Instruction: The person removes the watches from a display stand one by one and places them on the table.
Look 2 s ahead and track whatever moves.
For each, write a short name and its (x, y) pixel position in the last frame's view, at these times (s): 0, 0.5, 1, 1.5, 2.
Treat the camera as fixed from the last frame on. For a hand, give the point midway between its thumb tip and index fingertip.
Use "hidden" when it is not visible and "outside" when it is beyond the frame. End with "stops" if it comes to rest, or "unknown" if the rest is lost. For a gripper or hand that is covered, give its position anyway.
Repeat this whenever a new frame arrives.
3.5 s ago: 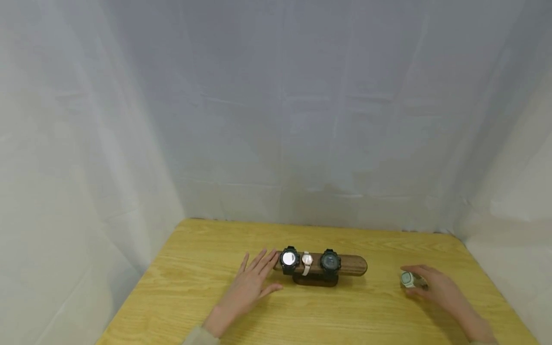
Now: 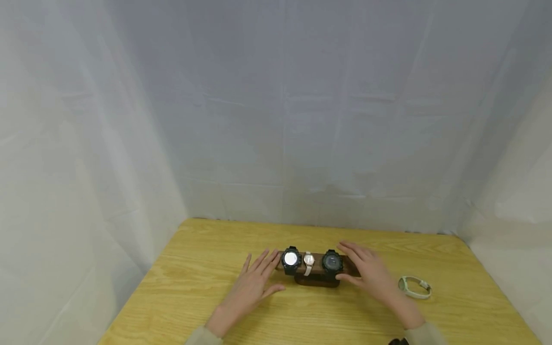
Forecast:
black digital sports watch: (332, 263) (332, 263) (332, 263) (339, 264) (347, 264)

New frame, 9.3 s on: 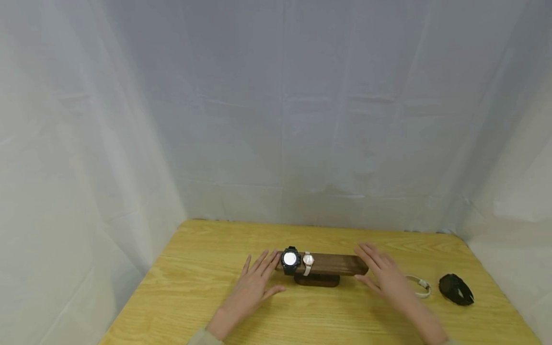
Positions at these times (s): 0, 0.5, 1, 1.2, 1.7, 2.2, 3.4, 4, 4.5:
chunky black sports watch: (291, 260) (291, 260) (291, 260) (291, 260) (289, 259) (288, 259) (260, 261) (240, 265) (237, 272)
right hand: (344, 258) (327, 266) stops

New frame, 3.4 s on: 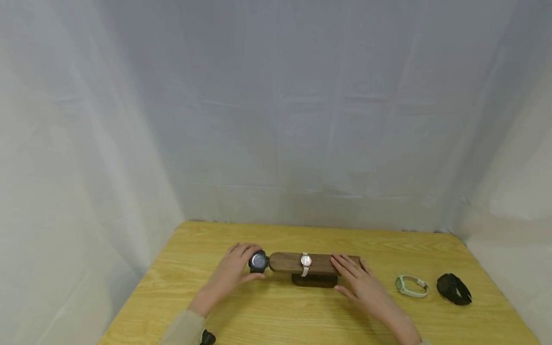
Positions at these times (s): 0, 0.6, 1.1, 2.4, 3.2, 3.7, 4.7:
chunky black sports watch: (258, 262) (238, 266) (235, 273) stops
left hand: (257, 259) (237, 262) (234, 269) (242, 266) (265, 251) (293, 254) (300, 261)

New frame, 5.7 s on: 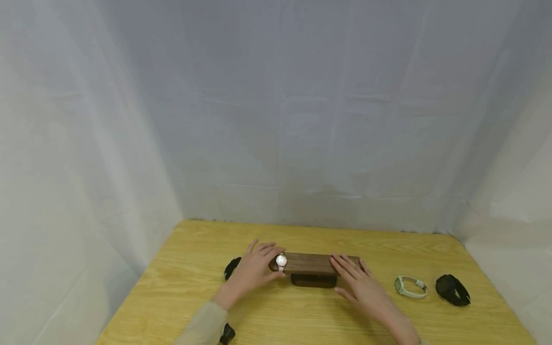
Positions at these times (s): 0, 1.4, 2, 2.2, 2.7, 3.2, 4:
small watch with white strap: (281, 262) (246, 253) (220, 250) (214, 251) (204, 259) (203, 268) (212, 270)
left hand: (278, 259) (244, 250) (220, 247) (214, 247) (204, 254) (201, 266) (208, 268)

